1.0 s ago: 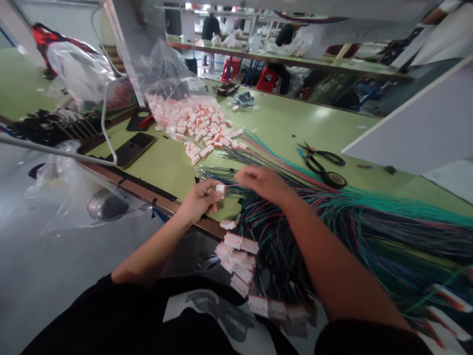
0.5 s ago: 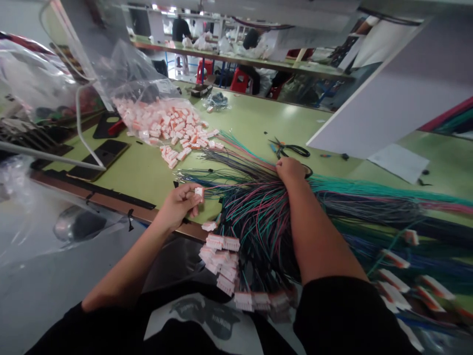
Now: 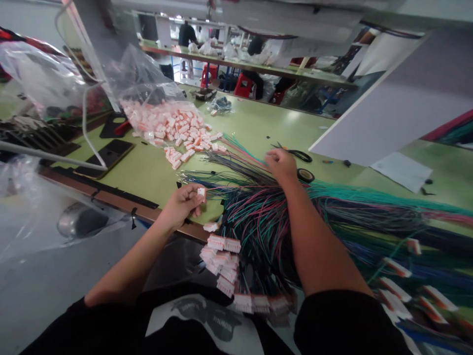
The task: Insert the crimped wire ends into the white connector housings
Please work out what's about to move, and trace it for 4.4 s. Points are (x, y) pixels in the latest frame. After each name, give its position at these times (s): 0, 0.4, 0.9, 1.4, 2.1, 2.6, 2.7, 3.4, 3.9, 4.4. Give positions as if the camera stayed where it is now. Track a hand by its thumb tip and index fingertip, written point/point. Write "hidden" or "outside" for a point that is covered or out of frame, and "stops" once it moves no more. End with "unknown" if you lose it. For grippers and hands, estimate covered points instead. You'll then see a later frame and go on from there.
white connector housing: (201, 193) (202, 192) (201, 192) (201, 191) (201, 194) (201, 193) (201, 193) (242, 240) (215, 242) (215, 242)
green crimped wire: (266, 159) (219, 176) (213, 184) (210, 187) (207, 189) (208, 190) (208, 191) hidden hidden hidden
left hand: (209, 194)/(205, 191) (207, 193)/(204, 189) (207, 193)/(203, 189) (207, 194)/(203, 190) (210, 196)/(204, 194) (210, 197)/(205, 194) (211, 197)/(205, 194) (236, 241)/(241, 234) (210, 209)/(215, 198) unknown
right hand: (269, 157)/(266, 154) (222, 177)/(220, 181) (216, 184)/(215, 188) (216, 186)/(216, 190) (209, 189)/(209, 193) (212, 190)/(212, 196) (211, 190)/(211, 196) (218, 187)/(218, 191) (214, 191)/(215, 191) (211, 189)/(207, 189)

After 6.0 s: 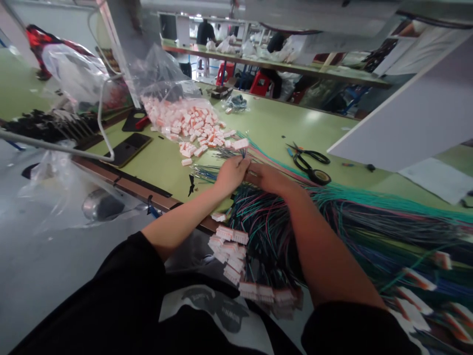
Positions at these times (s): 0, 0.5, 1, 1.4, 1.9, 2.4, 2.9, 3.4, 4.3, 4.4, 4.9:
wide white connector with wires: (240, 144) (276, 147) (279, 147) (282, 147) (273, 149) (266, 145) (264, 144) (269, 144) (263, 147) (265, 146) (286, 142)
black tape roll: (319, 177) (319, 177) (319, 177) (319, 177) (319, 176) (303, 159) hidden hidden (259, 143) (253, 144) (276, 166)
left hand: (248, 157)/(245, 169) (268, 164)/(268, 169) (268, 163)/(267, 166) (267, 170)/(269, 170) (261, 168)/(263, 167) (258, 165)/(258, 163) (256, 164)/(255, 161) (256, 167)/(258, 165) (257, 158)/(253, 161) (257, 160)/(253, 162) (261, 160)/(260, 157)
right hand: (242, 172)/(238, 172) (272, 146)/(266, 146) (277, 145)/(271, 143) (276, 145)/(273, 147) (321, 174)/(317, 171) (304, 165)/(301, 159) (266, 164)/(266, 161) (260, 160)/(262, 164) (261, 156)/(251, 155) (259, 156)/(252, 151) (269, 149)/(268, 148)

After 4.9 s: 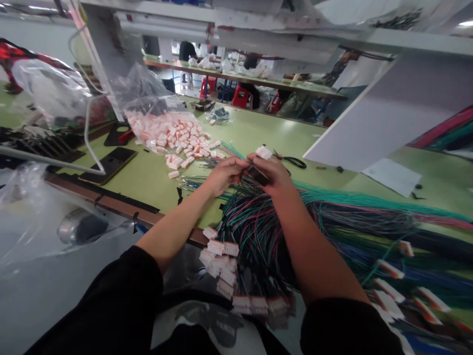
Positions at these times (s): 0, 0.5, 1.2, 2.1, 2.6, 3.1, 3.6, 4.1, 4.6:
wide white connector with wires: (264, 153) (251, 154) hidden hidden (240, 237) stops
black tape roll: (256, 176) hidden hidden (294, 179) stops
white and orange connector housing: hidden hidden hidden (172, 174) (172, 174) (175, 179) (176, 196) (178, 196) (180, 196)
dark crimped wire: hidden hidden hidden hidden hidden (199, 190) (197, 200) (194, 202) (199, 200)
left hand: (243, 169)/(243, 167) (241, 167)/(244, 166) (229, 161)/(230, 173) unknown
right hand: (250, 159)/(249, 159) (239, 172)/(236, 159) (232, 176)/(230, 182) (212, 194)/(210, 195) (212, 193)/(210, 193) (205, 199)/(197, 195) (198, 202)/(199, 202) (198, 201)/(196, 206) (204, 199)/(203, 205)

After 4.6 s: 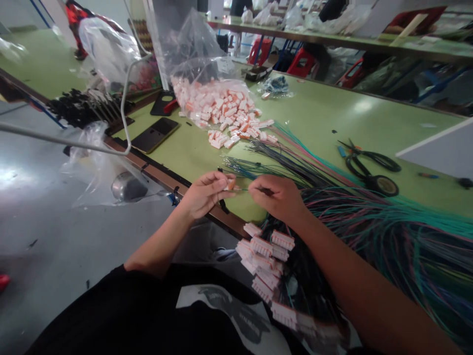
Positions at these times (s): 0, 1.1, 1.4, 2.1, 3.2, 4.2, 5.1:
white and orange connector housing: (230, 182) (229, 184) (232, 187) (237, 196) (242, 213) (237, 183) (241, 182)
dark crimped wire: (247, 190) (245, 191) (244, 192) (245, 197) (250, 220) (248, 193) hidden
thin crimped wire: hidden hidden hidden hidden (272, 167) (261, 168) (267, 197)
left hand: (229, 180)/(225, 182) (236, 191)/(231, 176) (240, 195)/(234, 181) (243, 205)/(242, 192) (242, 221)/(250, 214) (243, 190)/(242, 178) (246, 186)/(243, 177)
right hand: (254, 190)/(251, 197) (250, 192)/(251, 200) (249, 193)/(249, 199) (242, 198)/(248, 208) (274, 173)/(267, 165) (263, 174)/(260, 169) (269, 198)/(270, 201)

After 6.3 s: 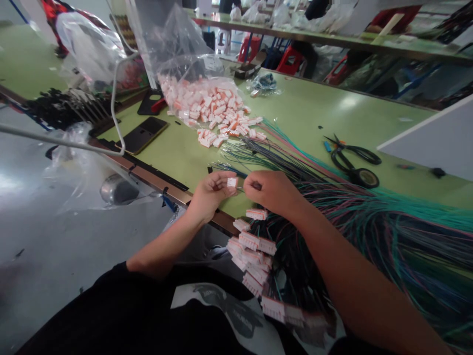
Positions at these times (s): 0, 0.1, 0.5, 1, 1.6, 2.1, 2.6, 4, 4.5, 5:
white and orange connector housing: (232, 182) (232, 182) (231, 183) (232, 185) (243, 199) (242, 197) (237, 189) (232, 184) stops
thin crimped wire: (242, 187) (241, 187) (238, 186) (238, 188) (253, 207) (251, 206) (248, 199) (244, 195) (244, 194) hidden
gray crimped wire: hidden hidden hidden hidden (268, 167) (268, 166) (284, 151) (248, 180) (247, 182) (244, 188)
left hand: (238, 188)/(234, 176) (238, 188)/(233, 176) (238, 188)/(232, 177) (238, 191)/(234, 179) (246, 207)/(248, 195) (245, 204)/(247, 193) (244, 196)/(240, 185) (239, 191)/(233, 179) stops
right hand: (248, 188)/(250, 194) (247, 187)/(248, 194) (241, 188)/(243, 194) (239, 189)/(241, 196) (273, 168)/(270, 171) (273, 167)/(271, 169) (283, 156)/(275, 152) (253, 181)/(253, 185) (252, 185)/(252, 189) (249, 187)/(250, 191)

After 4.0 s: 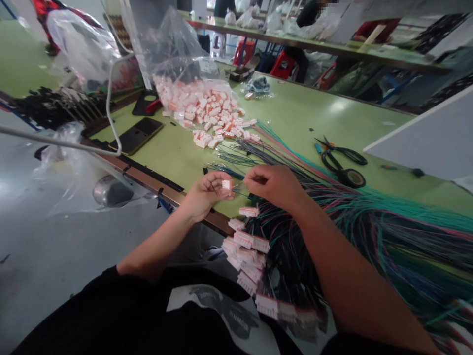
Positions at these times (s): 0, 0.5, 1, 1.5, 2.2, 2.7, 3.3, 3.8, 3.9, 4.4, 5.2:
white and orange connector housing: (227, 184) (226, 185) (227, 186) (224, 185) (231, 196) (231, 195) (231, 196) (231, 194) (230, 191) (228, 186) (225, 182)
gray crimped wire: (242, 180) (241, 182) (238, 187) (232, 187) (243, 205) (243, 205) (243, 204) (242, 202) (242, 200) (241, 195) (237, 190)
black crimped wire: hidden hidden hidden hidden hidden hidden (280, 172) (287, 169) (300, 162) (309, 149) (238, 178)
left hand: (233, 191)/(228, 179) (232, 191)/(227, 180) (235, 190)/(228, 181) (233, 190)/(225, 179) (237, 204)/(233, 192) (236, 203)/(233, 190) (236, 203)/(232, 192) (237, 202)/(232, 191) (236, 197)/(231, 187) (235, 192)/(229, 182) (232, 187)/(227, 176)
right hand: (247, 181)/(247, 185) (246, 185)/(246, 189) (243, 187)/(244, 191) (237, 189)/(240, 194) (287, 168)/(282, 169) (287, 167)/(281, 167) (284, 177)/(282, 177) (292, 171)/(289, 176) (298, 164)/(290, 169) (309, 149)/(311, 158) (242, 178)/(237, 181)

